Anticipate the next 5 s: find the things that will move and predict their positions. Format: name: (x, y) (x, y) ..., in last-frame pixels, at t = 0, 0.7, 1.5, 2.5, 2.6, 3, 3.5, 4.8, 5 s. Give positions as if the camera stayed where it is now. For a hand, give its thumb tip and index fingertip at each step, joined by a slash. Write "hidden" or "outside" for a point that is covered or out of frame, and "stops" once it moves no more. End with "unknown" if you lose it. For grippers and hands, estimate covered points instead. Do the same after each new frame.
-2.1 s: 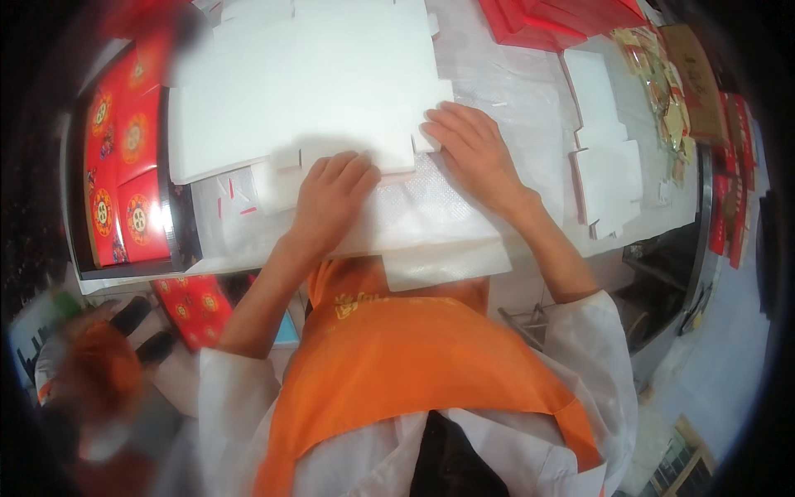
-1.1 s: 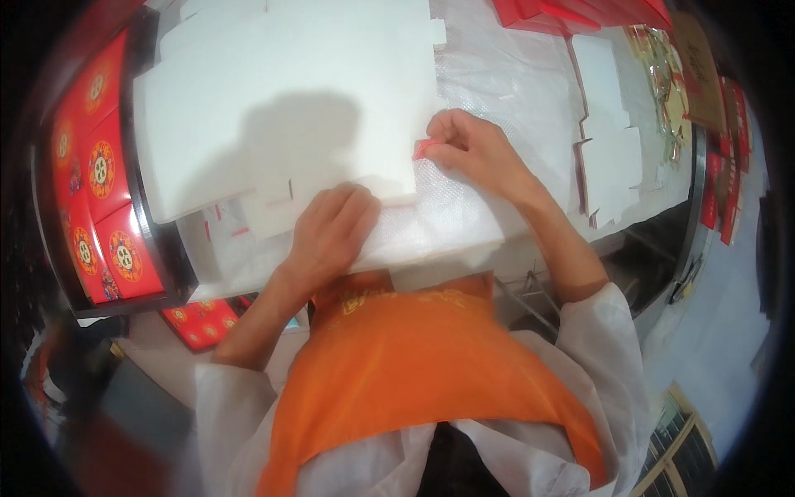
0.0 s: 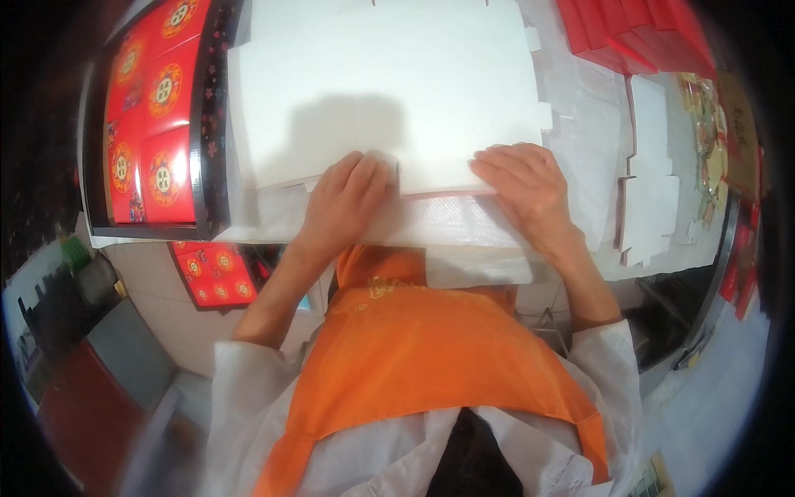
stack of flat white box blanks: (391, 99) (385, 88) (398, 94) (393, 80) (397, 84) (416, 74) (422, 78) (446, 76) (505, 95)
left hand: (374, 191)/(383, 165) (385, 166)/(379, 150) (254, 141)/(236, 130) (228, 82)/(222, 82) (227, 80)/(221, 80) (196, 110)/(209, 104) (257, 116)/(238, 94) unknown
right hand: (494, 185)/(484, 166) (496, 189)/(484, 168) (525, 107)/(523, 93) (527, 115)/(537, 95) (528, 116)/(531, 96) (542, 113)/(540, 89) (546, 105)/(554, 87) (570, 111)/(579, 66) (563, 103)/(575, 62)

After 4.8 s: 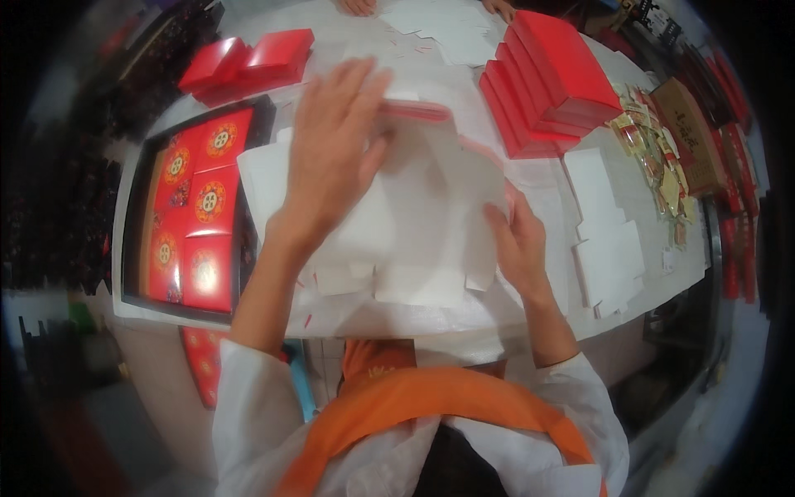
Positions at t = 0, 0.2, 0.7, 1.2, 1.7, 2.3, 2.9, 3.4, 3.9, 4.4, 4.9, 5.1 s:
stack of flat white box blanks: (388, 209) (403, 214) (405, 211) (384, 195) (367, 203) (394, 186) stops
red and white folding box: hidden hidden hidden hidden hidden (354, 202) (383, 225) (384, 240) (390, 210) (390, 211) (429, 264) (439, 268)
left hand: (373, 133)/(381, 74) (373, 138)/(390, 101) (396, 127)/(410, 113) (286, 196)/(265, 174) (285, 207)/(271, 195) (231, 183)/(238, 181) (270, 237)/(285, 227) (318, 245)/(334, 225) (360, 220)/(367, 202) (340, 203)/(337, 177) (363, 238)/(363, 196) (399, 227)/(390, 214)
right hand: (488, 207)/(490, 172) (486, 202)/(489, 169) (481, 199)/(476, 175) (475, 201)/(482, 179) (472, 206)/(480, 182) (479, 199)/(481, 181) (495, 208)/(498, 186) (487, 206)/(483, 192) (499, 201)/(495, 190) (533, 190)/(522, 177) (510, 231)/(502, 214) (509, 236)/(495, 216)

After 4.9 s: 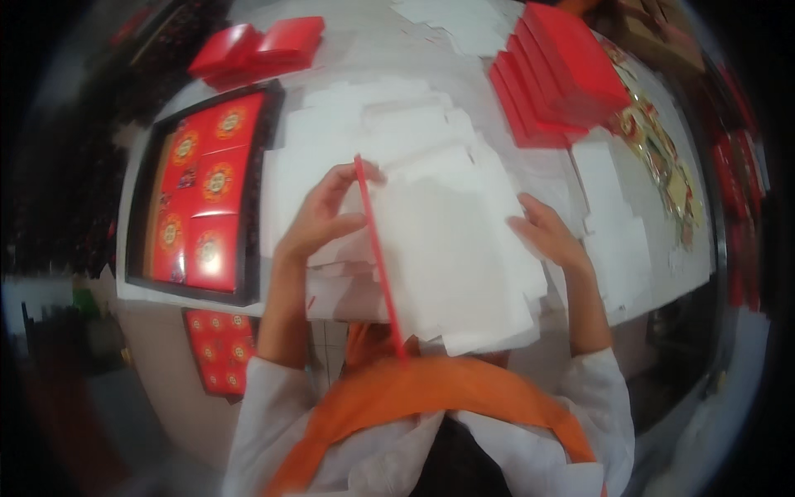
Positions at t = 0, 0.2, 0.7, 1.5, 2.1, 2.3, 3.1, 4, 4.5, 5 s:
red and white folding box: (435, 248) (445, 253) (448, 267) (447, 286) (444, 283) (445, 281) (442, 292) stops
left hand: (369, 218)/(370, 177) (405, 210)/(396, 197) (429, 234)/(416, 217) (431, 254)/(421, 240) (427, 254)/(422, 250) (431, 253)/(425, 248) (434, 262)/(440, 253) (428, 258)/(426, 253) (429, 260)/(424, 252) (434, 254)/(428, 249)
right hand: (516, 219)/(508, 203) (515, 223)/(502, 203) (477, 202)/(456, 203) (461, 230)/(444, 235) (462, 230)/(441, 238) (461, 230)/(440, 232) (459, 242)/(437, 242) (457, 236)/(441, 247) stops

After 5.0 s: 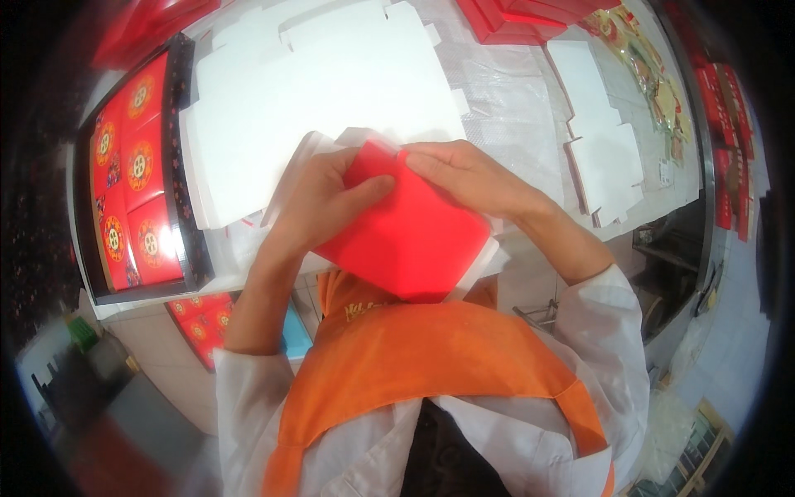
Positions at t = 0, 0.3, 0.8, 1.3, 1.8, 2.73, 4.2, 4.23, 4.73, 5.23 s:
red and white folding box: (404, 226) (405, 227) (404, 231) (400, 228) (400, 231) (345, 49) (330, 77) (330, 77) (335, 78) (345, 78)
left hand: (392, 181)/(383, 175) (392, 180)/(387, 173) (394, 180)/(389, 168) (382, 173)/(383, 170) (381, 174)/(382, 173) (392, 130)/(386, 111) (386, 152)/(371, 126) (386, 153)/(372, 127) (366, 145)/(372, 126) (370, 145)/(378, 119)
right hand: (411, 157)/(392, 171) (422, 167)/(397, 147) (424, 182)/(399, 148) (416, 177)/(390, 163) (413, 183)/(384, 161) (417, 120)/(416, 87) (422, 125)/(406, 98) (421, 126)/(405, 97) (385, 163)/(406, 98) (419, 150)/(419, 97)

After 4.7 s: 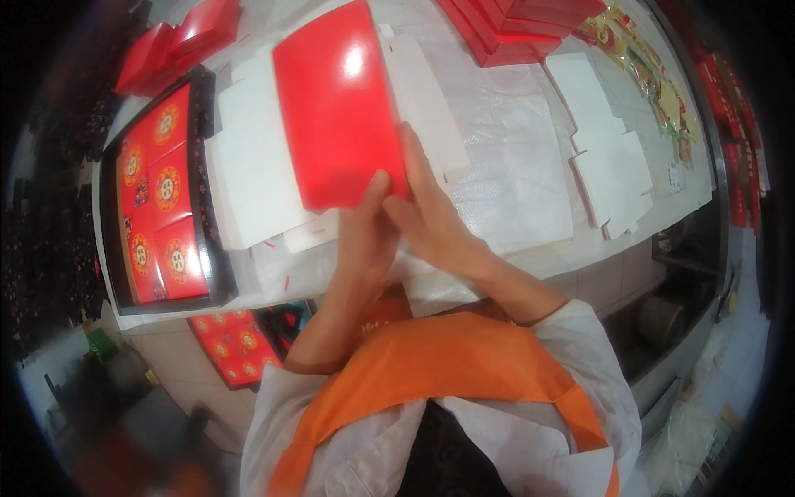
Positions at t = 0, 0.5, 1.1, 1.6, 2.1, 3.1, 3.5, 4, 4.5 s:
red and white folding box: (344, 112) (353, 112) (345, 117) (338, 116) (333, 118) (328, 122) (329, 125) (323, 122) (333, 122)
left hand: (375, 172)/(381, 154) (377, 173)/(386, 148) (380, 170)/(373, 146) (384, 177)/(373, 153) (388, 181)/(372, 158) (391, 177)/(376, 156) (393, 180)/(380, 160) (391, 182)/(380, 163) (396, 190)/(389, 167)
right hand: (392, 189)/(409, 127) (422, 175)/(421, 125) (426, 173)/(422, 126) (424, 174)/(419, 129) (420, 173)/(415, 148) (419, 167)/(418, 159) (417, 169)/(413, 163) (411, 172)/(405, 164) (415, 177)/(412, 148)

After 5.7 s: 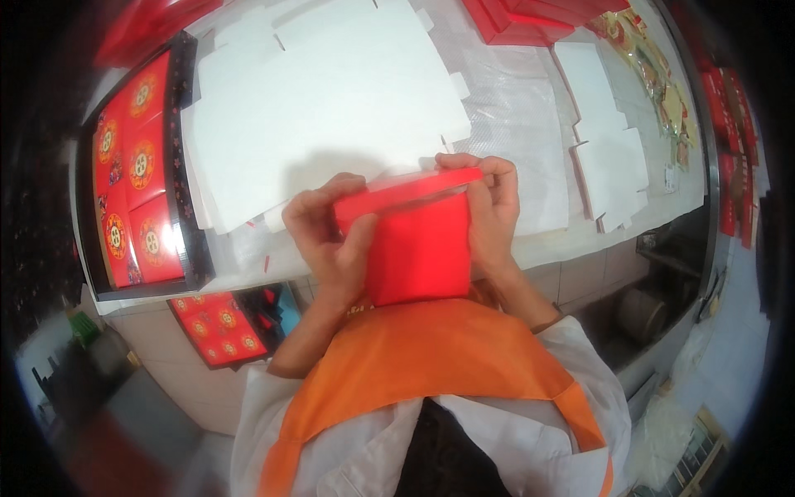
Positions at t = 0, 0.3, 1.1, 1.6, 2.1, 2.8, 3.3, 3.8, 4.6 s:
red and white folding box: (416, 239) (413, 237) (415, 240) (419, 240) (420, 240) (427, 249) (427, 250) (425, 257) (345, 117)
left hand: (358, 201)/(334, 191) (372, 194)/(364, 180) (349, 192)/(360, 197) (370, 195)/(364, 194) (368, 197)/(367, 194) (429, 205)/(431, 194) (430, 204)/(430, 195) (431, 211)/(429, 204) (256, 108)/(240, 83)
right hand: (464, 180)/(464, 159) (462, 173)/(452, 163) (470, 177)/(446, 174) (468, 164)/(440, 166) (472, 175)/(444, 172) (456, 174)/(437, 169) (456, 174)/(436, 174) (460, 207)/(444, 189) (595, 38)/(599, 30)

